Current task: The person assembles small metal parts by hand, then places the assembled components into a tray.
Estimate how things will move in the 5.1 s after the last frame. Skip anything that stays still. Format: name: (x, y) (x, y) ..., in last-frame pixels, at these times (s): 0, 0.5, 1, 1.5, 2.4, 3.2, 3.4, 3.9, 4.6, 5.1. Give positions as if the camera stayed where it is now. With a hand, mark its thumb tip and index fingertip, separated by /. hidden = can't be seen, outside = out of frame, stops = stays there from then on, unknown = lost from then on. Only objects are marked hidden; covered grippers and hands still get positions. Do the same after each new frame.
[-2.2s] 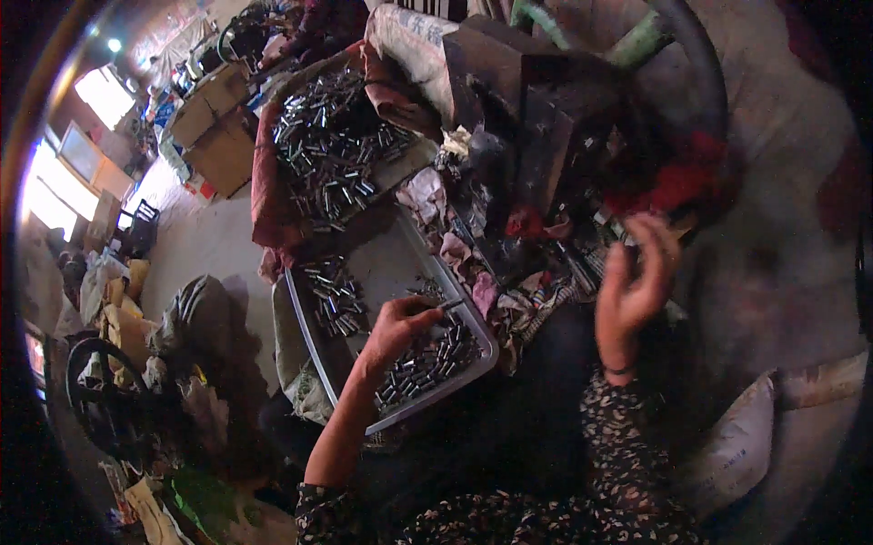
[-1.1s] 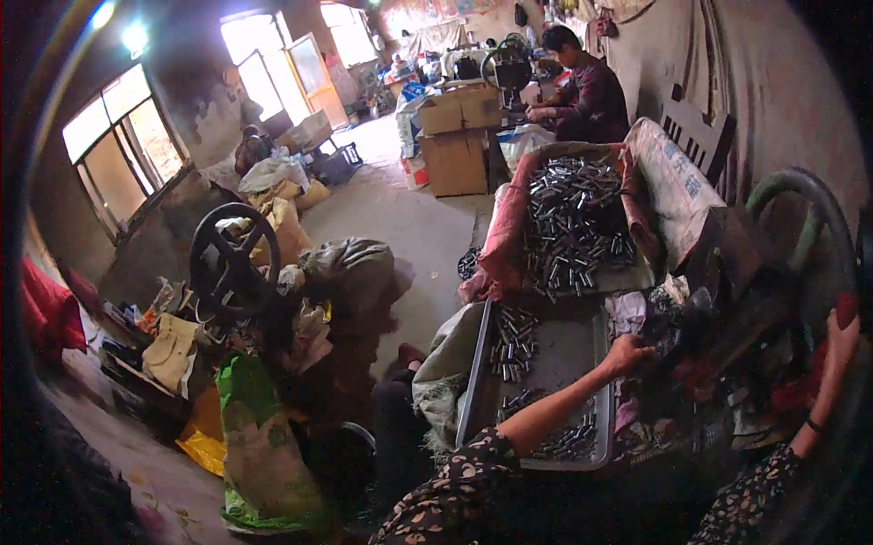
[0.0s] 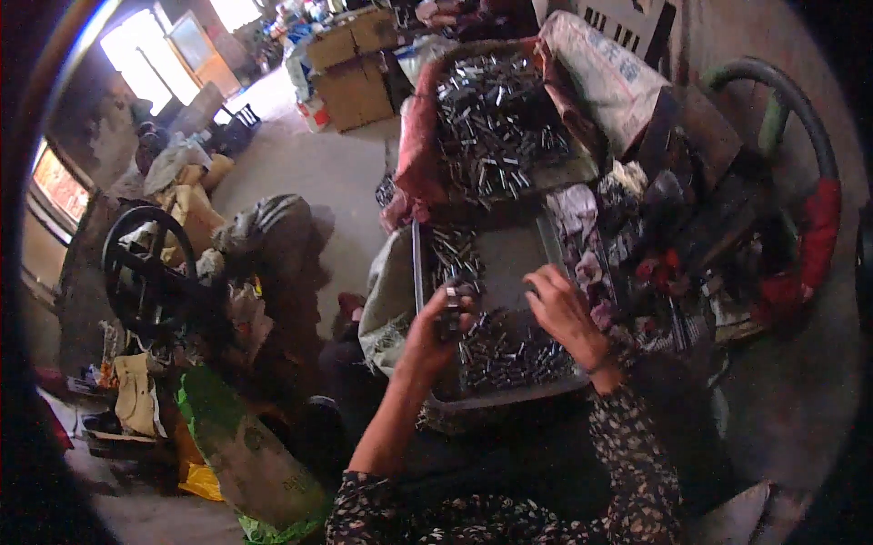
handful of small shiny metal cylinders: (452, 311) (421, 347) (444, 335) (468, 310) hidden (549, 277) (540, 288) (519, 309) stops
left hand: (444, 298)/(457, 292) (410, 328)/(424, 315) (439, 326)/(448, 324) (467, 313)/(465, 307) (530, 232)/(528, 234) (545, 272)/(546, 279) (531, 290)/(539, 289) (516, 312)/(517, 303) (506, 318)/(511, 308) (507, 322)/(511, 311)
right hand: (530, 295)/(529, 281) (486, 290)/(489, 284) (484, 316)/(486, 305) (535, 303)/(533, 292) (565, 299)/(560, 285) (575, 281)/(571, 276) (559, 284)/(556, 284) (536, 300)/(535, 301) (532, 303)/(531, 302) (532, 307)/(528, 308)

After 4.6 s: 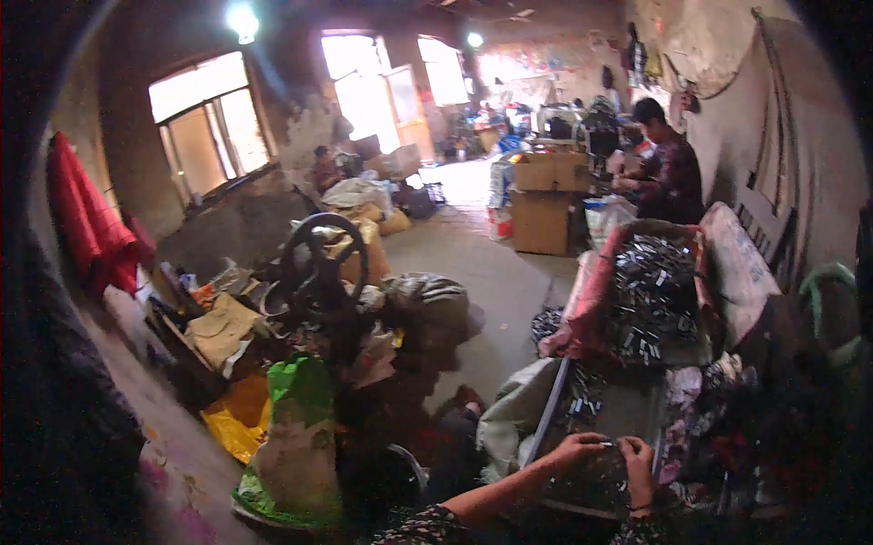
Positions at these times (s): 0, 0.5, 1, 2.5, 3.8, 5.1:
green press handwheel with red cloth wrap: (832, 347) (832, 347) (832, 347) (832, 347) (832, 347) (826, 365)
handful of small shiny metal cylinders: (608, 444) (611, 447) (606, 447) (611, 450) (609, 437) (684, 422)
left hand: (602, 446)/(608, 441) (602, 448)/(607, 443) (600, 449)/(605, 442) (605, 450)/(606, 447) (604, 439)/(606, 440) (689, 420)/(684, 430)

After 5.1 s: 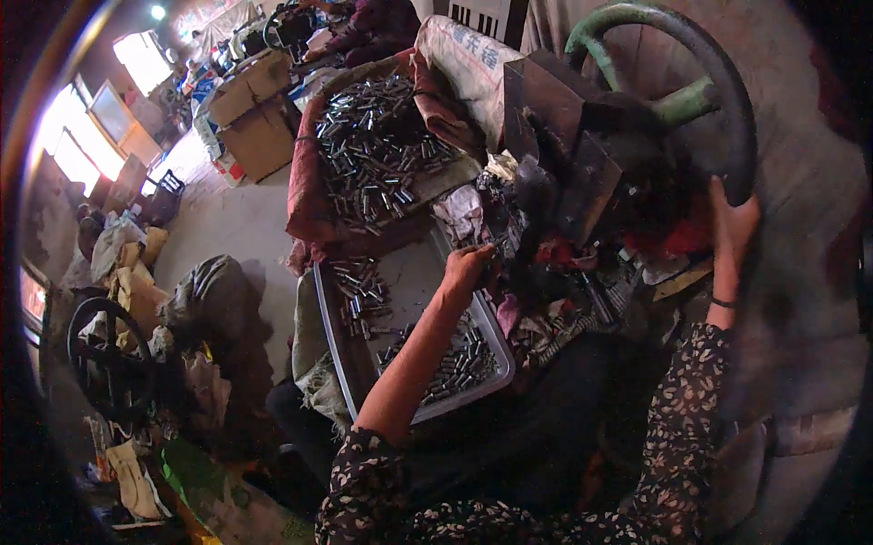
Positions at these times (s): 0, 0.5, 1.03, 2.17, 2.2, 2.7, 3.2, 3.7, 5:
handful of small shiny metal cylinders: (488, 251) (502, 241) (521, 235) (391, 339) (386, 342) (325, 358) (347, 359) (371, 301) (418, 326)
left hand: (493, 246)/(496, 258) (505, 239)/(505, 247) (522, 232)/(517, 240) (367, 318)/(390, 319) (359, 321)/(382, 322) (302, 342)/(317, 328) (341, 337)/(353, 333) (380, 316)/(377, 310) (416, 330)/(416, 322)
right hand: (720, 172)/(741, 168) (721, 109)/(731, 109) (745, 168)/(762, 155) (420, 314)/(410, 302) (419, 315)/(408, 304) (429, 347)/(425, 344) (408, 320)/(407, 313) (439, 315)/(435, 306) (429, 314)/(431, 315)

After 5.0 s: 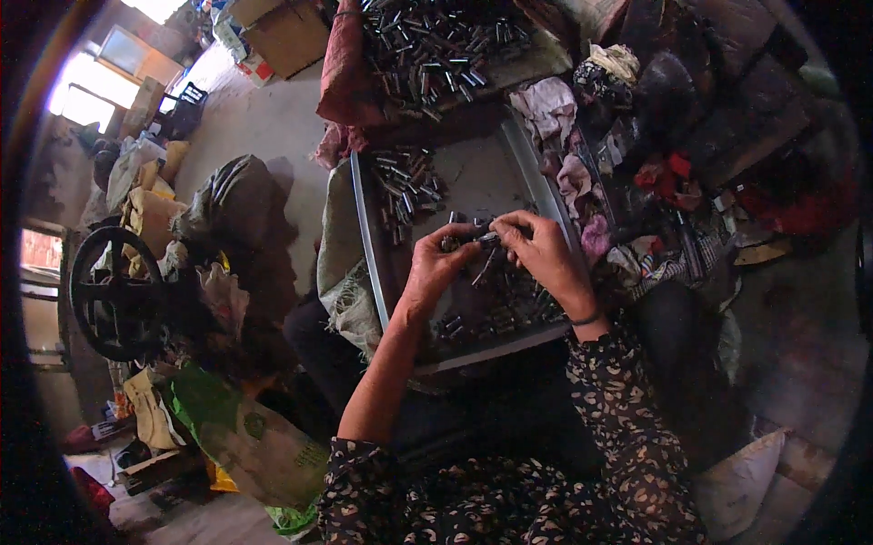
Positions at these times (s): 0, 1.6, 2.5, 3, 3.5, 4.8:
green press handwheel with red cloth wrap: (791, 82) (791, 82) (771, 64) (765, 59) (757, 53) (783, 66)
handful of small shiny metal cylinders: (480, 240) (527, 269) (571, 152) (595, 142) (576, 153) (476, 245)
left hand: (476, 244)/(476, 234) (529, 276)/(526, 267) (580, 145)/(578, 159) (604, 144)/(590, 149) (582, 147)/(567, 149) (479, 262)/(474, 255)
right hand: (498, 227)/(497, 227) (716, 270)/(734, 251) (819, 156)/(843, 167) unknown

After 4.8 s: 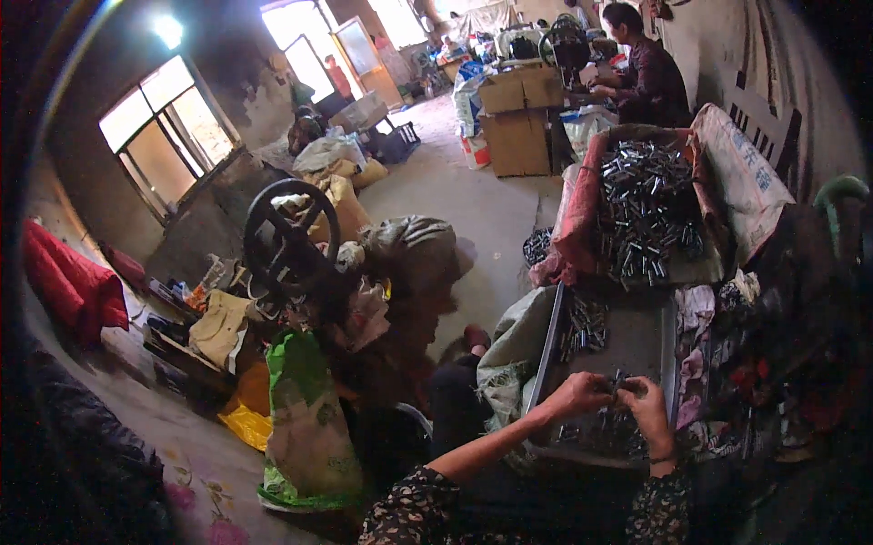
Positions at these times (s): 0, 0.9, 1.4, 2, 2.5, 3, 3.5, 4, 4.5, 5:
handful of small shiny metal cylinders: (612, 387) (582, 367) (600, 362) (624, 378) (615, 379) stops
left hand: (609, 399)/(605, 394) (586, 371)/(586, 370) (594, 372)/(592, 369) (610, 377)/(609, 373) (616, 383)/(617, 385) (614, 385)/(617, 385) (614, 392)/(616, 385) (616, 397)/(616, 383) (614, 384)/(619, 379) (615, 388)/(619, 384)
right hand: (620, 391)/(624, 382) (646, 374)/(645, 360) (633, 368)/(632, 359) (642, 381)/(642, 375) (635, 378)/(632, 379) stops

